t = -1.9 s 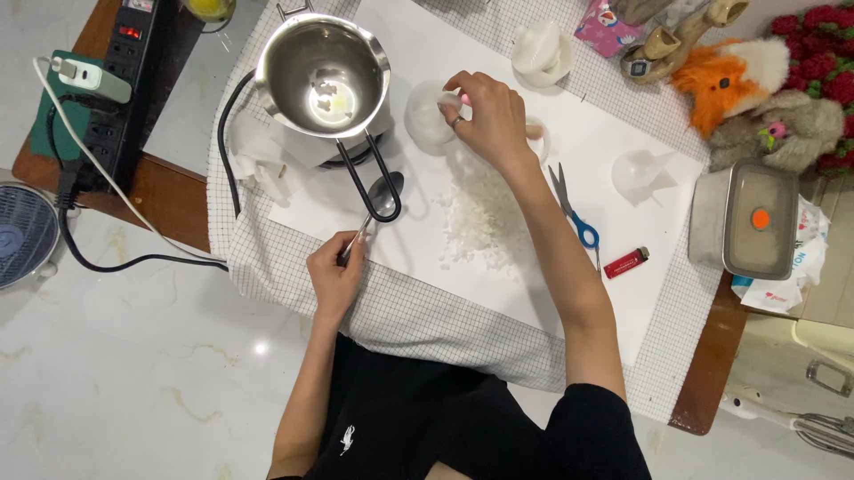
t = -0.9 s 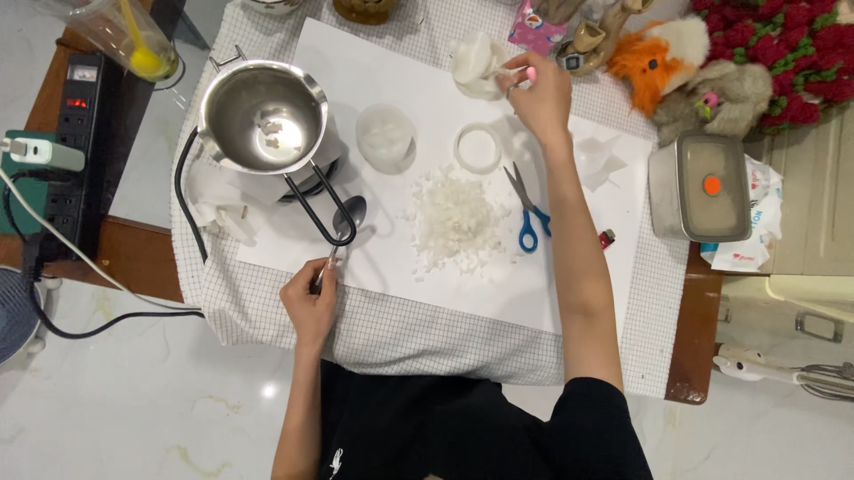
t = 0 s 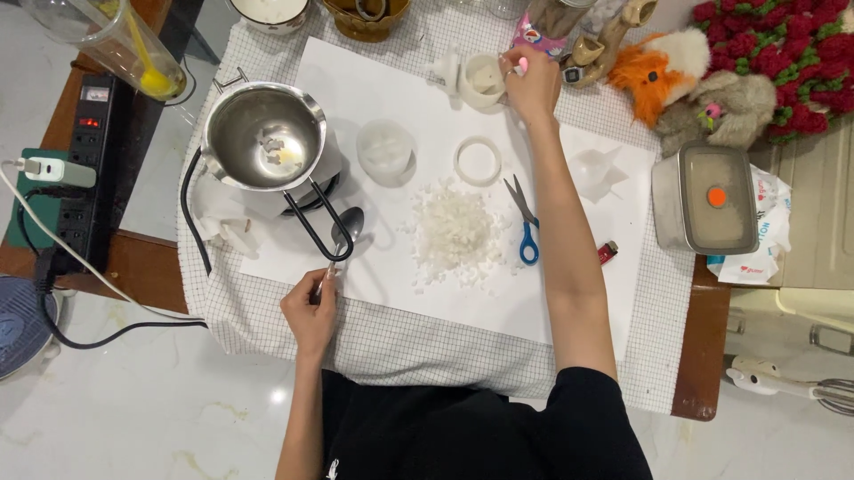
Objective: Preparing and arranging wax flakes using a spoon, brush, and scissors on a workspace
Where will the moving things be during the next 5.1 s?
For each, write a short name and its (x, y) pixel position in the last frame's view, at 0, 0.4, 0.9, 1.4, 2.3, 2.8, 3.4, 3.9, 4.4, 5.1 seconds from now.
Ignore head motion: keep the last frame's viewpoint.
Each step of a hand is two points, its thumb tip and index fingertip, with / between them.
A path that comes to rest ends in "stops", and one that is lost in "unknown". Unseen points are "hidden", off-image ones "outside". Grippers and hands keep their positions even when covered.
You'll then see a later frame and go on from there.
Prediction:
pink-handled brush: (522, 65) (501, 89) (450, 54) (544, 103) (516, 51) (535, 69) (562, 66) (551, 63) (539, 60) (564, 78)
white conical lid with knob: (447, 72) (428, 49) (426, 64) (444, 107) stops
right hand: (501, 59)/(502, 60) (427, 86)/(433, 35) (431, 63)/(425, 35) (478, 67)/(489, 55) (491, 41)/(502, 63) (493, 64)/(498, 65) (505, 73)/(494, 42) (492, 70)/(495, 69) (504, 77)/(506, 66) (496, 85)/(507, 71)

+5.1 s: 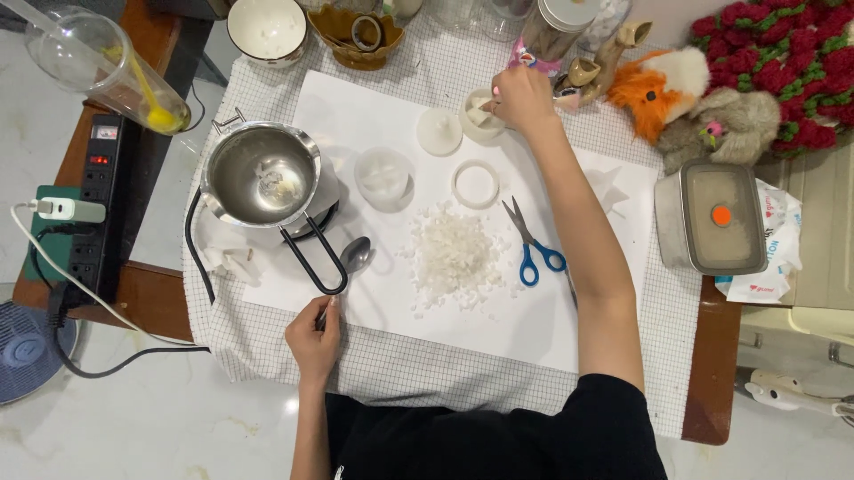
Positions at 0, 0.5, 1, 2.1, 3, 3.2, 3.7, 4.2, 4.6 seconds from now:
pink-handled brush: (558, 99) (551, 102) (553, 105) (548, 106) (503, 107) (501, 117) (572, 97) (568, 127) (510, 104)
white conical lid with knob: (439, 131) (439, 131) (439, 131) (439, 131) (439, 131) (433, 130) (491, 103) stops
right hand: (490, 107)/(500, 93) (495, 114)/(487, 98) (497, 116)/(485, 100) (496, 114)/(486, 102) (451, 111)/(452, 96) (436, 127)/(446, 117) (503, 98)/(508, 96) (476, 123)/(501, 64) (472, 131)/(495, 77)

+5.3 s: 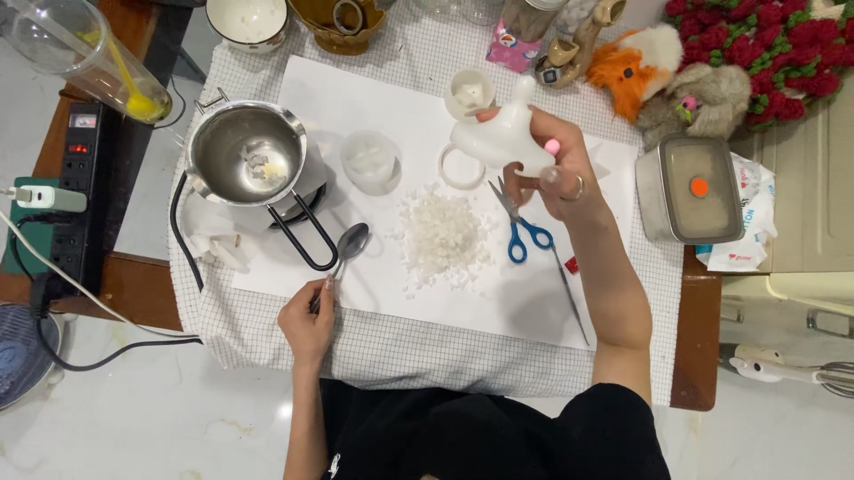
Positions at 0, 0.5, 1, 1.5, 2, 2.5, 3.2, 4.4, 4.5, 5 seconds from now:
pink-handled brush: (551, 155) (566, 211) (577, 222) (643, 246) (574, 259) (571, 229) (558, 186) (517, 186) (523, 175) (527, 83)
white conical lid with knob: (502, 135) (519, 203) (529, 211) (627, 202) (666, 178) (595, 164) (513, 168) (475, 200) (479, 186) (495, 98)
right hand: (544, 180)/(486, 120) (588, 255)/(491, 181) (590, 275)/(503, 184) (574, 275)/(653, 161) (749, 199)/(621, 165) (679, 188)/(568, 173) (533, 153)/(529, 126) (486, 160)/(482, 174) (490, 153)/(491, 158) (509, 72)/(510, 69)

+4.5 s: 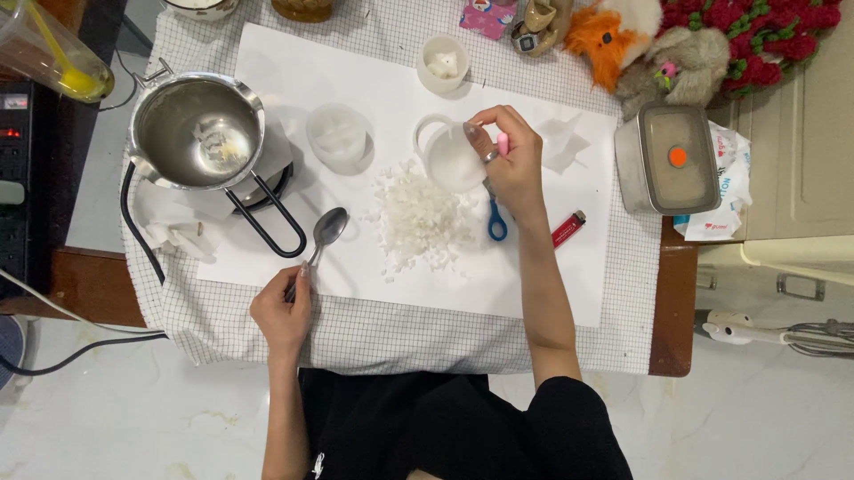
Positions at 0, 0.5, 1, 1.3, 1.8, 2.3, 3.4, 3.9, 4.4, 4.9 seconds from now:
pink-handled brush: (503, 145) (505, 48) (505, 81) (518, 85) (491, 78) (479, 57) (427, 105) (407, 108) (435, 38) (473, 69)
white conical lid with knob: (456, 157) (472, 64) (439, 49) (445, 49) (442, 50) (432, 16) (436, 37) stops
small white round cup: (443, 63) (443, 63) (443, 63) (443, 63) (440, 70) (432, 37) (435, 51) stops
white plastic ring: (434, 136) (434, 136) (434, 136) (434, 136) (434, 136) (434, 136) (360, 128) (332, 135) (360, 51) (389, 70)
translucent silicone mold cup: (339, 137) (339, 137) (339, 137) (339, 137) (339, 137) (339, 137) (339, 137) (339, 141) (363, 59) (392, 85)
right hand: (467, 122)/(469, 128) (486, 36)/(486, 33) (431, 77)/(435, 63) (435, 83)/(465, 13) (429, 88)/(456, 28) (416, 50)/outside (379, 105)/(381, 104) (323, 165)/(317, 96) (356, 85)/(356, 19) (416, 62)/(423, 71)

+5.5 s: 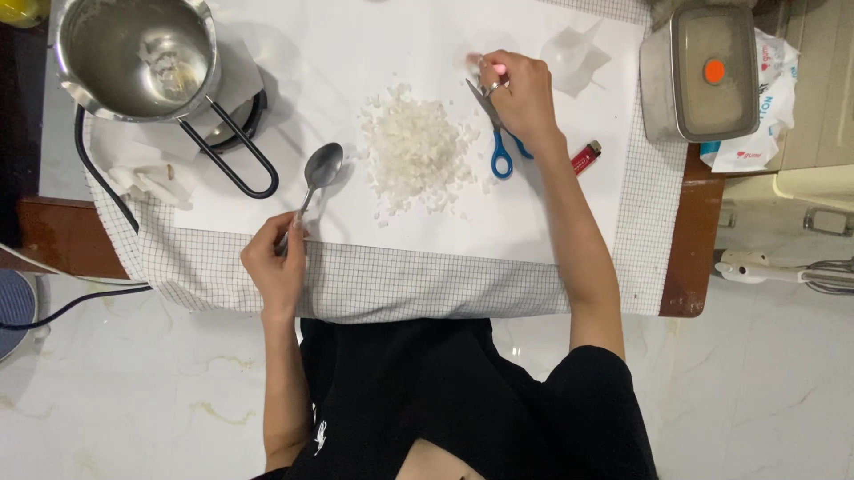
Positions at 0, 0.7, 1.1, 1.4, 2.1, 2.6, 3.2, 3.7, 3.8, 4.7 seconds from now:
metal spoon: (306, 200) (303, 210) (302, 213) (346, 183) (382, 175) (388, 170) (311, 153) (296, 161) (306, 164) (318, 169)
pink-handled brush: (490, 67) (413, 54) (504, 136) (462, 141) (456, 141) (495, 130) (509, 128) (467, 156) (449, 155) (432, 152)
spoonful of white wax flakes: hidden hidden hidden hidden (408, 154) (417, 144) (344, 116) (333, 125) (346, 131) (358, 140)
left hand: (296, 218)/(303, 219) (294, 233)/(297, 228) (288, 228)/(290, 228) (338, 197)/(339, 196) (368, 186)/(372, 182) (373, 193)/(378, 178) (289, 185)/(294, 168) (267, 186)/(278, 169) (274, 190)/(285, 176) (287, 192)/(298, 182)
right hand: (488, 64)/(483, 86) (413, 57)/(400, 55) (498, 127)/(502, 134) (450, 133)/(453, 138) (452, 129)/(453, 137) (514, 111)/(504, 121) (527, 112)/(517, 120) (416, 151)/(426, 135) (397, 152)/(405, 136) (392, 150)/(396, 144)

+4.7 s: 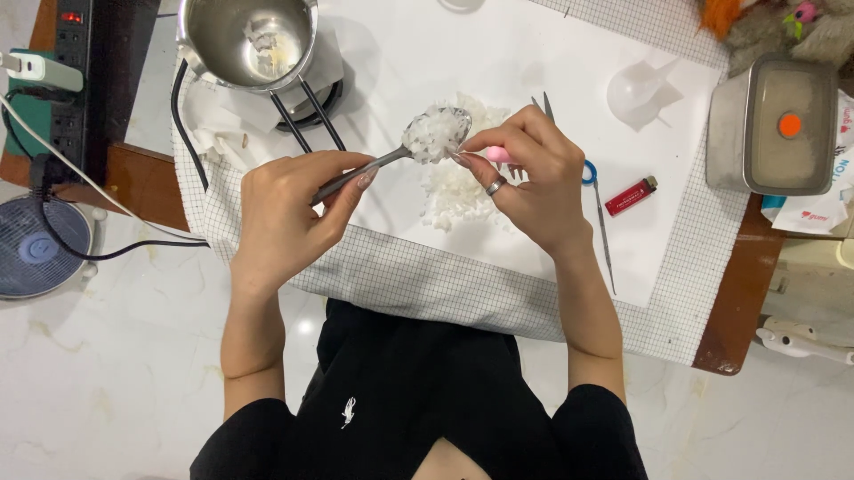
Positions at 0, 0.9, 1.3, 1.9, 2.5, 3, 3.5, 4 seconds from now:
metal spoon: (394, 155) (391, 156) (390, 156) (379, 157) (373, 158) (368, 160) (359, 164) (343, 156)
pink-handled brush: (500, 156) (550, 158) (553, 165) (484, 190) (467, 179) (475, 178) (690, 201) (801, 264)
spoonful of white wax flakes: (435, 133) (433, 134) (430, 134) (420, 135) (413, 135) (409, 138) (400, 143) (389, 133)
left hand: (362, 172)/(373, 164) (360, 171)/(370, 163) (360, 170)/(371, 162) (349, 169)/(359, 162) (347, 173)/(357, 165) (344, 174)/(355, 167) (331, 176)/(339, 179) (323, 165)/(320, 170)
right hand: (462, 149)/(468, 144) (487, 156)/(505, 149) (480, 168)/(501, 152) (457, 197)/(451, 190) (448, 190)/(437, 184) (447, 188)/(439, 183) (630, 167)/(643, 162) (772, 240)/(769, 250)

